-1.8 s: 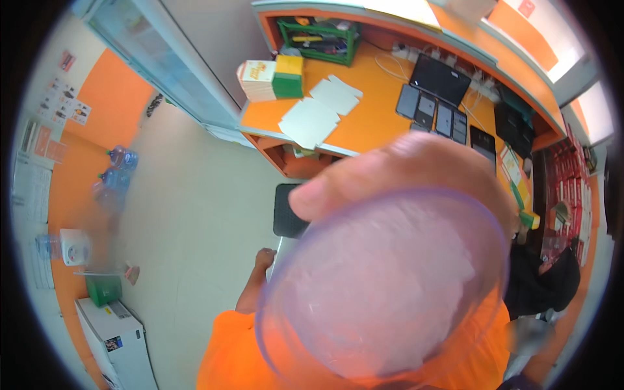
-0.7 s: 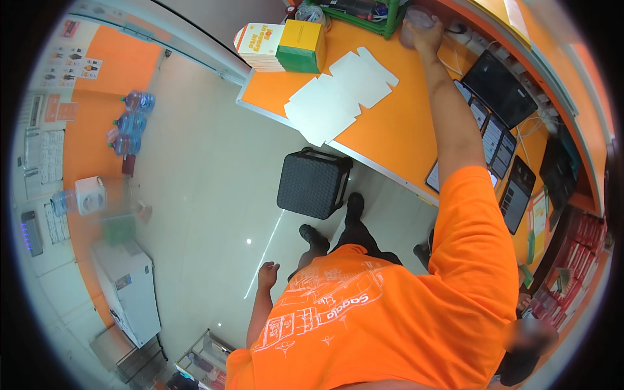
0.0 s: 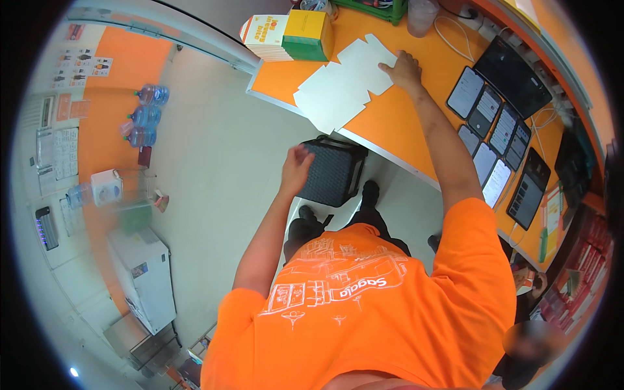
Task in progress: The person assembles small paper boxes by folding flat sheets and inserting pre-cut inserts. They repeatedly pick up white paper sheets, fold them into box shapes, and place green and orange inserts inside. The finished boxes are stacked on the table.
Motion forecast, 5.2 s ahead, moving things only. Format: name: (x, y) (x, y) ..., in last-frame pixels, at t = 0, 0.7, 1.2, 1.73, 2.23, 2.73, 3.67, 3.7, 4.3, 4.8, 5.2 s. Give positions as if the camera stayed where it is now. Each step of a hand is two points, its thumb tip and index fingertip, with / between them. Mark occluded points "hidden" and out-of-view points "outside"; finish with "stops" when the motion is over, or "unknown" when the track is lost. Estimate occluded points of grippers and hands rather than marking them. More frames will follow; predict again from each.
stack of flat die-cut paper box sheets: (346, 84) (306, 108) (326, 95) (327, 93) (334, 110) (331, 134) (377, 143) (379, 141) (374, 121) (330, 127) (324, 115)
left hand: (311, 155)/(302, 147) (306, 134)/(304, 124) (317, 101)/(316, 91) (320, 82)/(315, 69) (330, 90)/(325, 70) (345, 124)/(348, 105) (343, 100)/(337, 95) (344, 99)/(339, 93) (344, 99)/(340, 79) (349, 107)/(353, 101) (350, 114)/(355, 108)
right hand: (382, 65)/(399, 53) (404, 122)/(420, 104) (417, 129)/(422, 124) (413, 109)/(423, 99) (420, 117)/(434, 109) (426, 114)/(432, 111) (353, 106)/(359, 93) (354, 104)/(359, 92) (355, 102)/(365, 84) (366, 135)/(374, 122) (377, 130)/(380, 124)

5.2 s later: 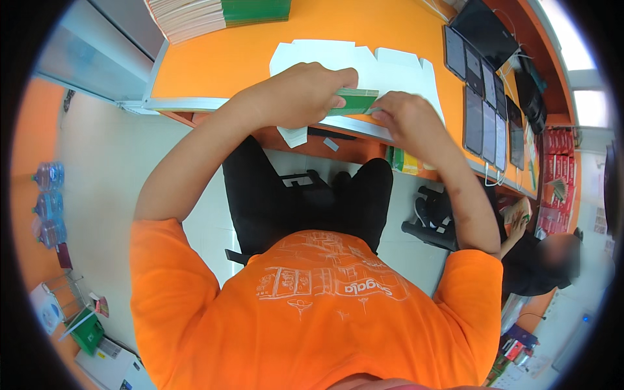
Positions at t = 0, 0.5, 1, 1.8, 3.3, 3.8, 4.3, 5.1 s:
stack of flat die-cut paper box sheets: (359, 83) (354, 83) (353, 87) (364, 84) (364, 88) (375, 85) (376, 90) (369, 91)
left hand: (338, 101)/(342, 90) (310, 134)/(316, 100) (288, 113)/(280, 103) (340, 129)/(338, 95) (335, 112)/(334, 107) (325, 104)/(325, 97) (312, 105)/(318, 100) (303, 101)/(310, 96)
right hand: (380, 118)/(378, 109) (371, 105)/(381, 81) (367, 103)/(378, 77) (362, 100)/(377, 82) (422, 147)/(435, 119) (435, 144)/(435, 129) (427, 149)/(428, 137) (423, 154)/(425, 134)

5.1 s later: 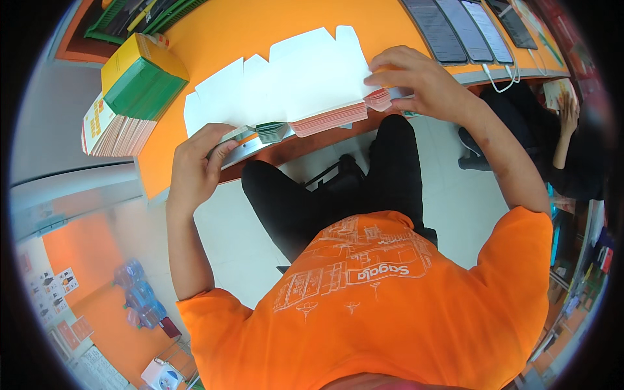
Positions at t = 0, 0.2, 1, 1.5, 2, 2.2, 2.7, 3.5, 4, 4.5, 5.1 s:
stack of flat die-cut paper box sheets: (278, 91) (276, 92) (268, 94) (303, 64) (274, 72) (276, 75) (274, 84) (278, 86) (278, 79) (275, 64) (278, 86)
left hand: (230, 143)/(234, 134) (229, 144)/(232, 135) (223, 141)/(229, 130) (234, 76)/(251, 66) (286, 119)/(292, 87) (316, 150)/(314, 126) (297, 161)/(300, 148) (292, 128)/(281, 124) (300, 129)/(272, 122) (303, 128)/(269, 125) (236, 149)/(251, 134)
right hand: (391, 103)/(375, 83) (389, 100)/(375, 94) (370, 92)/(365, 85) (401, 131)/(384, 127) (347, 124)/(349, 120) (324, 143)/(328, 133) (356, 131)/(332, 122) (319, 115)/(319, 101) (322, 107)/(321, 82) (327, 99)/(323, 64) (324, 159)/(316, 147)

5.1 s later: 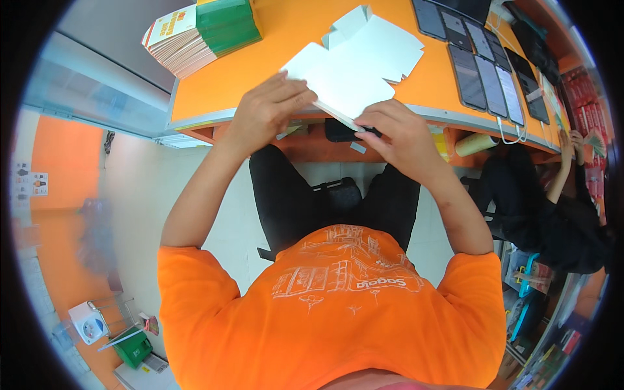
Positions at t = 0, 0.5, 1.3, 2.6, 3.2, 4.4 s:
stack of flat die-cut paper box sheets: (353, 66) (338, 65) (332, 66) (332, 66) (338, 60) (344, 71)
left hand: (291, 102)/(312, 93) (275, 106)/(287, 92) (281, 120)/(288, 102) (289, 114)/(294, 105) (300, 101)/(306, 97) (294, 113)/(307, 106)
right hand: (364, 136)/(363, 122) (323, 137)/(317, 123) (310, 128)/(303, 118) (309, 125)/(305, 113) (316, 101)/(323, 107) (358, 115)/(350, 99)

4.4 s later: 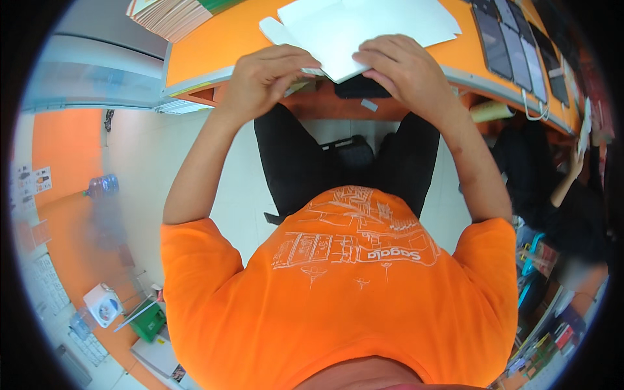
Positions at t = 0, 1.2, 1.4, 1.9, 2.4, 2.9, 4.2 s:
stack of flat die-cut paper box sheets: (356, 27) (351, 8) (350, 5) (358, 31) (356, 34) (352, 27) (354, 23)
left hand: (299, 74)/(314, 67) (247, 11)/outside (259, 12)/outside (277, 34)/(256, 12) (305, 83)/(315, 62) (311, 62)/(300, 60) (312, 56)/(324, 48)
right hand: (373, 77)/(364, 59) (448, 14)/(448, 9) (438, 18)/(446, 12) (431, 30)/(441, 19) (419, 34)/(426, 10) (339, 58)/(344, 51) (379, 77)/(373, 56)

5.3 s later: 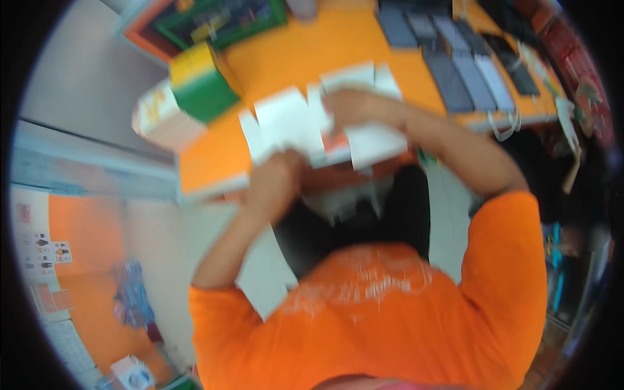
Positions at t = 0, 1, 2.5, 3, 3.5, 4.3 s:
stack of flat die-cut paper box sheets: (324, 122) (319, 136) (327, 139) (291, 137) (283, 116) (266, 163)
left hand: (298, 176)/(301, 168) (286, 182)/(298, 171) (288, 188)/(302, 177) (241, 176)/(256, 168) (214, 149)/(230, 138) (269, 145)/(286, 124)
right hand: (331, 153)/(333, 121) (364, 134)/(372, 123) (399, 147)/(405, 117) (396, 77)/(393, 39) (374, 99)/(358, 76) (360, 201)/(359, 193)

